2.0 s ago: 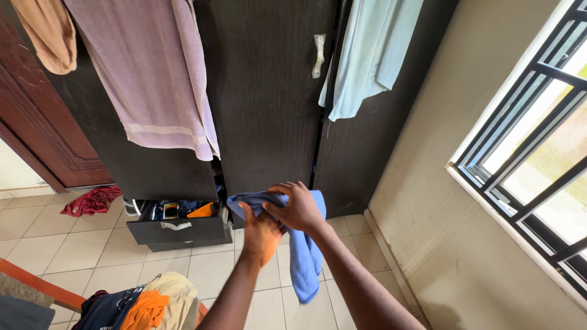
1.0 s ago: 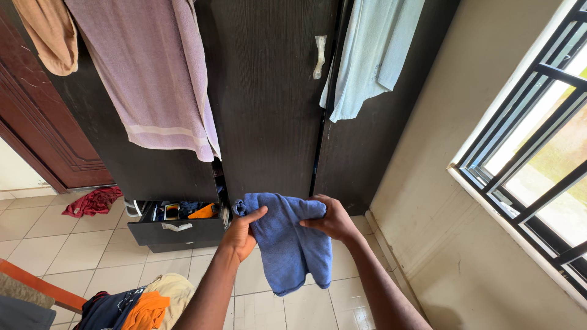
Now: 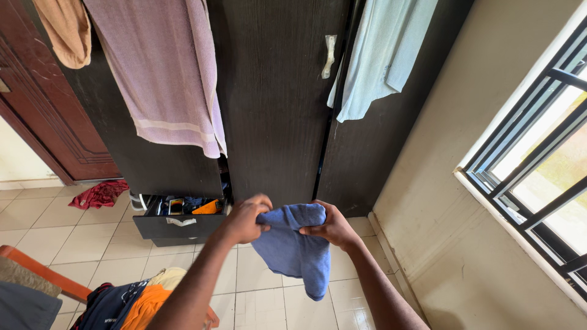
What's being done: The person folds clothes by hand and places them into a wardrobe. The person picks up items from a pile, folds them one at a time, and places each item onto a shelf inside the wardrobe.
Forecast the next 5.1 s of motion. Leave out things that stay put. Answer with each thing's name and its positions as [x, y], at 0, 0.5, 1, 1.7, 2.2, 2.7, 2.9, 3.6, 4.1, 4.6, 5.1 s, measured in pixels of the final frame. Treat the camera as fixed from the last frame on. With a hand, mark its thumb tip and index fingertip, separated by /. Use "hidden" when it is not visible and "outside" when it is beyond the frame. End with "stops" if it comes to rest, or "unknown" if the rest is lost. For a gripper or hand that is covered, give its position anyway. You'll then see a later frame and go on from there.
blue cloth garment: [293, 243] [289, 266] [291, 268] [291, 239] [309, 237] [333, 230] [345, 220] [357, 185] [372, 157] [382, 149] [394, 141]
dark wooden wardrobe door: [278, 105] [278, 105] [278, 105] [278, 105] [278, 105] [278, 105] [278, 105] [278, 105] [278, 105] [278, 105] [292, 82]
left hand: [266, 223]/[269, 211] [270, 233]/[274, 230] [286, 253]/[283, 236] [282, 216]/[282, 220] [302, 214]/[302, 218] [320, 218]/[313, 205] [329, 232]/[317, 208] [317, 179]/[316, 178] [315, 129]/[315, 129] [321, 69]/[316, 65] [328, 72]/[317, 64]
right hand: [299, 234]/[302, 213] [304, 251]/[294, 209] [295, 248]/[294, 211] [327, 228]/[316, 232] [337, 224]/[320, 226] [356, 220]/[343, 214] [372, 215]/[354, 209] [380, 184]/[367, 181] [391, 158]/[384, 156] [400, 149]/[395, 148] [413, 138]/[404, 138]

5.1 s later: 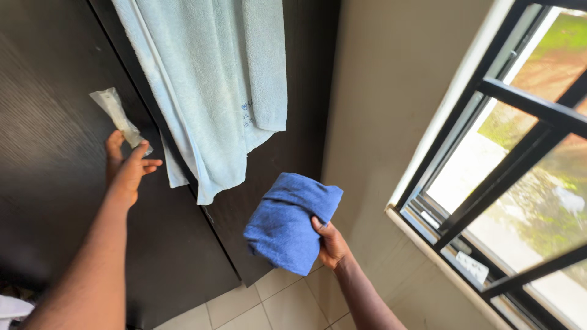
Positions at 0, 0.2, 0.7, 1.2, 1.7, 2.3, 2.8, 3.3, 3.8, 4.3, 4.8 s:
blue cloth garment: [291, 222] [281, 221] [247, 241] [202, 318] outside [198, 308] [208, 261] [200, 237] [198, 227] [209, 228] [215, 232]
dark wooden wardrobe door: [73, 188] [64, 202] [50, 207] outside outside outside outside stops
yellow, white and blue patterned shirt: hidden hidden hidden [14, 190] [14, 190] [14, 190] [14, 190] [14, 190] [24, 191] [47, 177] [53, 237]
left hand: [146, 143]/[124, 131] [133, 154]/[115, 141] [85, 214]/[88, 202] outside outside outside outside [54, 257]/[7, 244] [38, 199]/outside [38, 199]/[47, 187] [58, 260]/[45, 246]
right hand: [315, 216]/[305, 206] [305, 214]/[294, 207] [268, 231]/[257, 223] [227, 311]/[221, 288] [224, 329]/[220, 305] [220, 293]/[214, 279] [226, 247]/[219, 241] [216, 224]/[211, 220] [217, 219]/[216, 213] [228, 222]/[227, 215] [234, 220]/[230, 214]

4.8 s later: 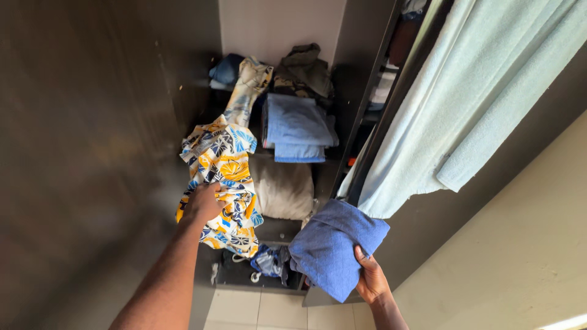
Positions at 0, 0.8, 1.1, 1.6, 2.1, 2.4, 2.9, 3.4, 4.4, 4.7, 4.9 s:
blue cloth garment: [337, 248] [326, 264] [305, 240] [242, 152] [237, 132] [234, 128] [234, 128] [234, 128] [234, 128] hidden hidden
yellow, white and blue patterned shirt: [223, 183] [217, 278] [211, 273] [211, 257] [219, 255] [220, 263] [219, 265] [225, 283] outside outside hidden
left hand: [224, 204]/[221, 189] [197, 246]/[189, 235] [193, 242]/[187, 231] [201, 235]/[197, 225] [204, 231]/[202, 221] [210, 237]/[209, 226] [209, 243]/[207, 232] [212, 259]/[209, 249] outside outside unknown
right hand: [359, 248]/[352, 238] [347, 258]/[336, 248] [326, 236]/[318, 227] [258, 151]/[263, 145] [241, 146]/[238, 148] [242, 141]/[245, 146] [233, 165]/[233, 157] [269, 224]/[267, 218] outside outside outside

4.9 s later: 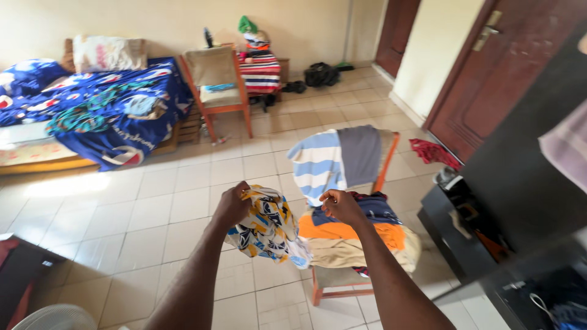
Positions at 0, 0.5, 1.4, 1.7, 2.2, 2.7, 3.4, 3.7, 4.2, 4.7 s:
yellow, white and blue patterned shirt: [266, 226] [214, 226] [197, 170] [187, 160] [173, 126] [148, 97] [111, 64] [104, 51] [138, 77] [138, 77]
left hand: [249, 202]/[250, 192] [185, 200]/[183, 193] [169, 143]/[166, 139] [159, 128]/[155, 124] [153, 97]/[150, 93] [124, 66]/[120, 63] [85, 27]/[81, 23] [90, 28]/[80, 21] [117, 69]/[115, 69] [132, 76]/[133, 77]
right hand: [326, 202]/[321, 201] [269, 188]/[266, 190] [236, 135]/[233, 139] [230, 117]/[228, 120] [221, 98]/[219, 101] [198, 78]/[197, 80] [195, 65]/[195, 68] [188, 68]/[188, 71] [194, 83]/[198, 85] [197, 103]/[201, 103]

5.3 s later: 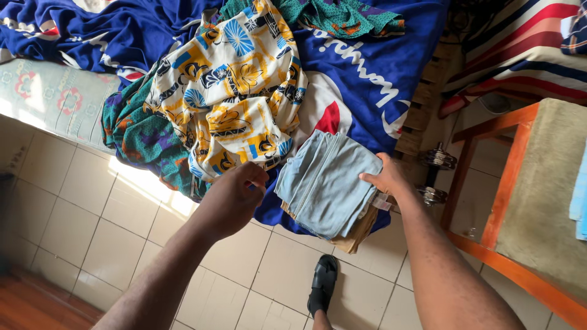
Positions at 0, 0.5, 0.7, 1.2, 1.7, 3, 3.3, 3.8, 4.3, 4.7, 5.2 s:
folded pale blue denim garment: [328, 185] [325, 201] [340, 209] outside hidden hidden hidden hidden hidden hidden hidden
left hand: [261, 191]/[264, 180] [263, 211]/[265, 202] [270, 216]/[274, 205] [330, 271]/[343, 243] outside unknown
right hand: [359, 175]/[378, 151] [352, 191]/[361, 169] [359, 200]/[355, 173] [586, 310]/outside unknown

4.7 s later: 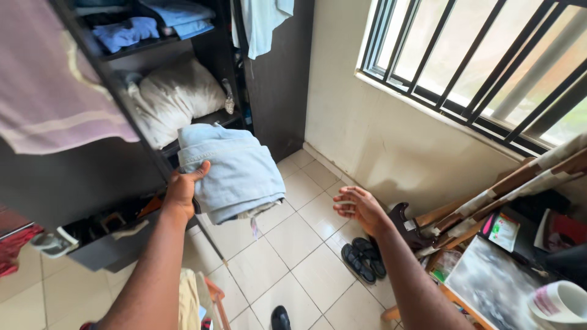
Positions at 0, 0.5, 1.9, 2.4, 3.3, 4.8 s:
folded pale blue denim garment: [232, 172] [230, 92] [179, 6] [186, 9] [186, 9] hidden
left hand: [209, 163]/[207, 158] [210, 90]/[208, 91] [188, 18]/[190, 25] [198, 35]/[204, 39] [194, 144]/[197, 147] outside
right hand: [345, 189]/[341, 191] [325, 125]/[321, 127] [267, 81]/[266, 87] [260, 82]/[259, 87] [244, 140]/[244, 145] [176, 294]/[179, 297]

